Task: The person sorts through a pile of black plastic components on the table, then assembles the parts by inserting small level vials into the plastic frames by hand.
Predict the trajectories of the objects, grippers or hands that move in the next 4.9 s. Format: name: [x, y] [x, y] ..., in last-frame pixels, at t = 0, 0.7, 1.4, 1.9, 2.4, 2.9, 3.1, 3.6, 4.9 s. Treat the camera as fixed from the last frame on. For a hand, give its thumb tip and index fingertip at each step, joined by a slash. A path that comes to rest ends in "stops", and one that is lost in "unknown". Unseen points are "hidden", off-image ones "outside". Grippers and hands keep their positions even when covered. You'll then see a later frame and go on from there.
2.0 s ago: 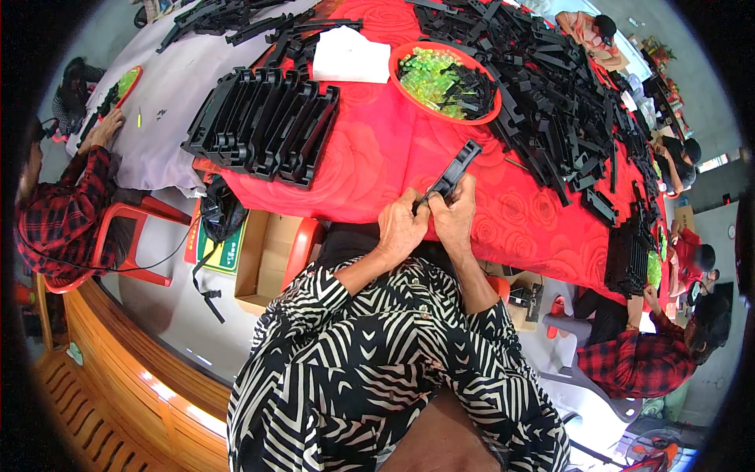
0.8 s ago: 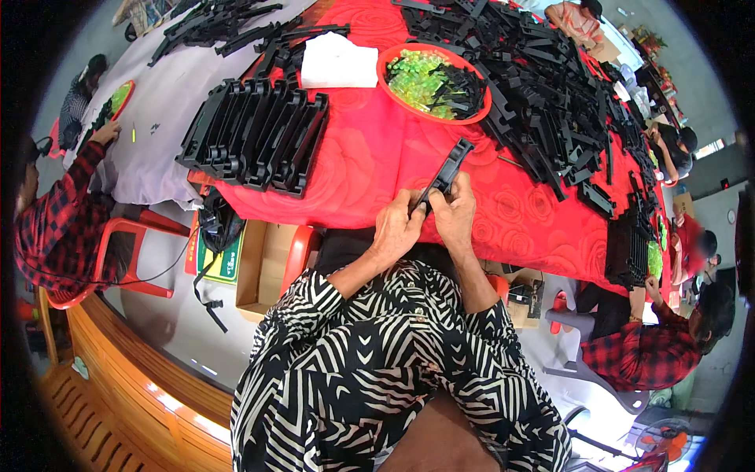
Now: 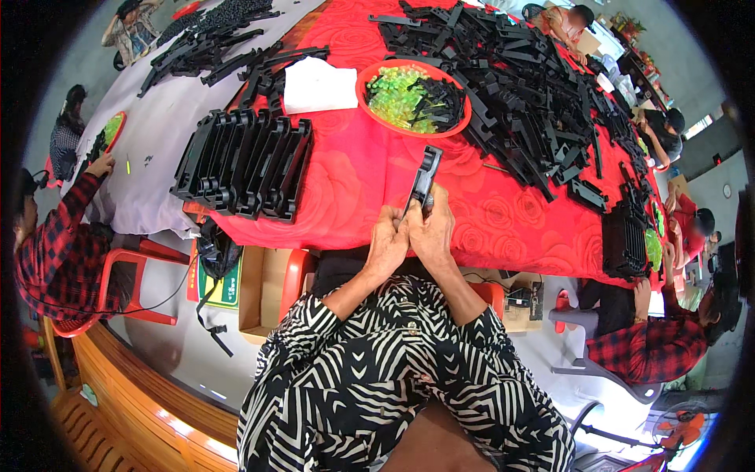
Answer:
black plastic level frame: [420, 189] [421, 186] [423, 186] [421, 186] [409, 191] [415, 191] [414, 195] [417, 197] [436, 209]
left hand: [406, 218]/[401, 218] [407, 217]/[399, 215] [408, 220]/[401, 219] [408, 217]/[403, 217] [404, 209]/[405, 215] [406, 212]/[406, 216] [406, 212]/[408, 218] [407, 207]/[407, 217] [424, 220]/[426, 230]
right hand: [415, 203]/[427, 186] [416, 198]/[422, 189] [419, 193]/[425, 195] [418, 190]/[423, 192] [423, 204]/[432, 170] [416, 208]/[419, 191] [417, 208]/[419, 197] [414, 213]/[418, 200] [465, 151]/[450, 178]

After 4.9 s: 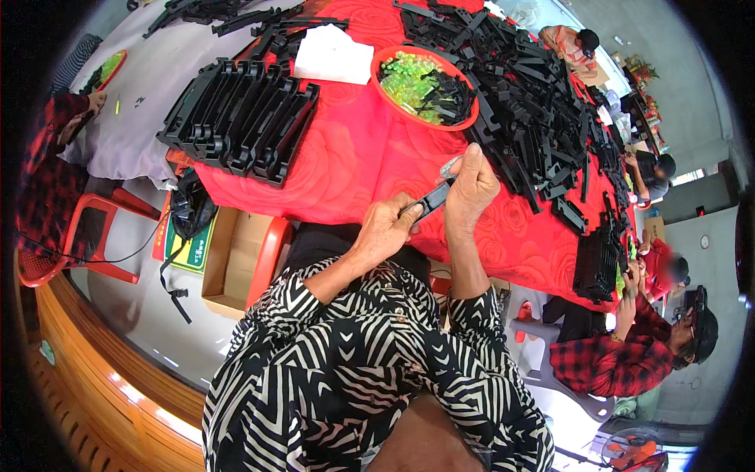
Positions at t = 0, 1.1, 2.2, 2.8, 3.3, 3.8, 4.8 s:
black plastic level frame: [433, 198] [438, 214] [438, 211] [437, 209] [442, 214] [438, 214] [421, 205]
left hand: [417, 207]/[417, 218] [424, 218]/[417, 230] [421, 218]/[418, 224] [421, 220]/[421, 223] [420, 226]/[437, 205] [410, 231]/[431, 216] [408, 193]/[424, 203]
right hand: [475, 148]/[454, 170] [474, 170]/[467, 193] [486, 167]/[465, 187] [482, 165]/[462, 186] [486, 162]/[464, 184] [475, 163]/[455, 187] [474, 198]/[471, 186]

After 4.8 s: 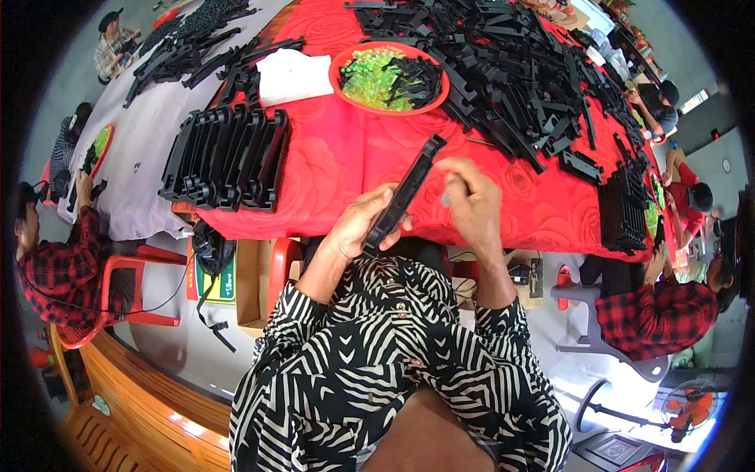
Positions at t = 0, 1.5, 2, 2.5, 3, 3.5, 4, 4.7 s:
black plastic level frame: [405, 195] [398, 199] [399, 201] [402, 221] [386, 200] [374, 197] [369, 198] [383, 203]
left hand: [387, 186]/[409, 193] [394, 194]/[401, 198] [394, 194]/[403, 201] [392, 200]/[408, 218] [333, 163]/[377, 181] [331, 170]/[363, 184] [337, 175]/[361, 188] [355, 184]/[372, 195]
right hand: [456, 174]/[449, 163] [401, 209]/[409, 186] [401, 210]/[411, 193] [441, 206]/[434, 172] [420, 197]/[435, 187] [398, 195]/[417, 185] [384, 202]/[412, 192] [387, 208]/[416, 204]

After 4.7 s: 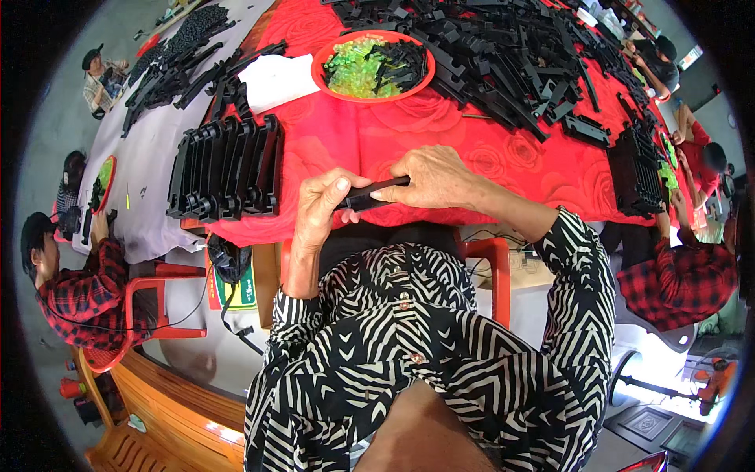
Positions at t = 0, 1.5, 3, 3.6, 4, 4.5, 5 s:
black plastic level frame: [377, 192] [411, 204] [389, 167] [391, 168] [391, 150] [384, 155] [382, 155]
left hand: [344, 178]/[365, 186] [392, 188]/[393, 189] [332, 167]/[342, 164] [370, 197]/[353, 171] [360, 187]/[343, 164] [367, 183]/[349, 174] [371, 181]/[354, 174]
right hand: [382, 197]/[413, 188] [405, 207]/[408, 200] [453, 124]/[441, 117] [442, 137]/[443, 124] [445, 139]/[466, 111] [404, 163]/[402, 143] [398, 167]/[389, 148]

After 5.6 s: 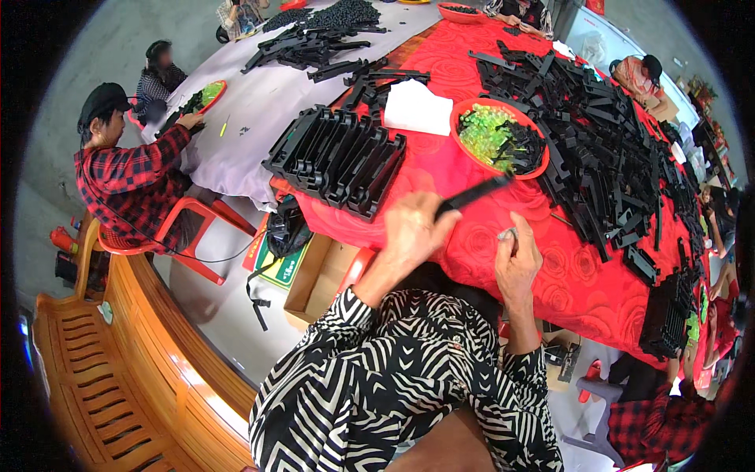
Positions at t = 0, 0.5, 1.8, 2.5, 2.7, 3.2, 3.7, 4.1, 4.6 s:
black plastic level frame: [462, 198] [294, 136] [286, 142] [295, 129] stops
left hand: [454, 211]/[437, 206] [305, 147]/[286, 148] [278, 174]/[266, 176] [288, 158]/[272, 163] [288, 151]/[271, 160] [281, 151]/[273, 158] [352, 157]/[354, 154] [424, 190]/[427, 192] [434, 197]/[436, 200]
right hand: [512, 235]/[515, 215] [497, 248]/[496, 236] [453, 256]/[466, 234] [353, 217]/[389, 166] [350, 207]/[387, 160] [361, 206]/[394, 162] [511, 221]/[522, 209] [593, 249]/[607, 247] [588, 262]/[600, 262]

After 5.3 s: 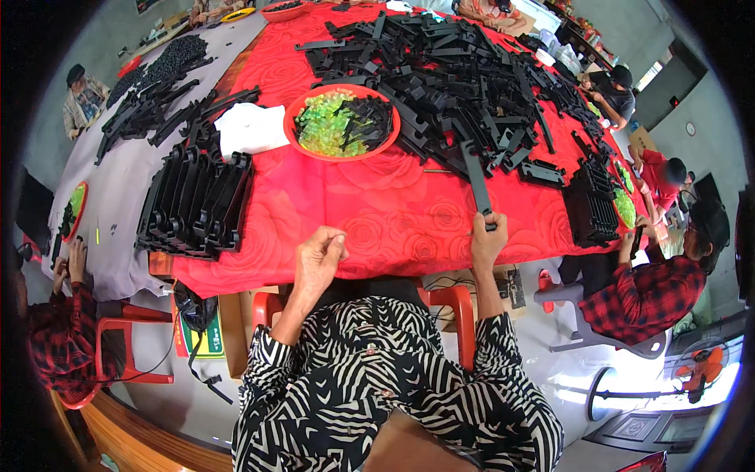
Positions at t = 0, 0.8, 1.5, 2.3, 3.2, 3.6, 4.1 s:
black plastic level frame: [478, 184] [303, 208] [142, 285] [297, 253] [298, 224] [294, 228] [288, 234]
left hand: [340, 238]/[344, 237] [329, 225]/[322, 212] [138, 285]/[144, 272] [318, 228]/[330, 241] [307, 225]/[321, 239] [320, 218]/[332, 233] [314, 214]/[326, 228]
right hand: [474, 217]/[482, 222] [348, 276]/[346, 258] [357, 270]/[356, 245] [351, 279]/[348, 271] [333, 114]/[327, 107] [340, 117]/[336, 102] [320, 112]/[325, 103]

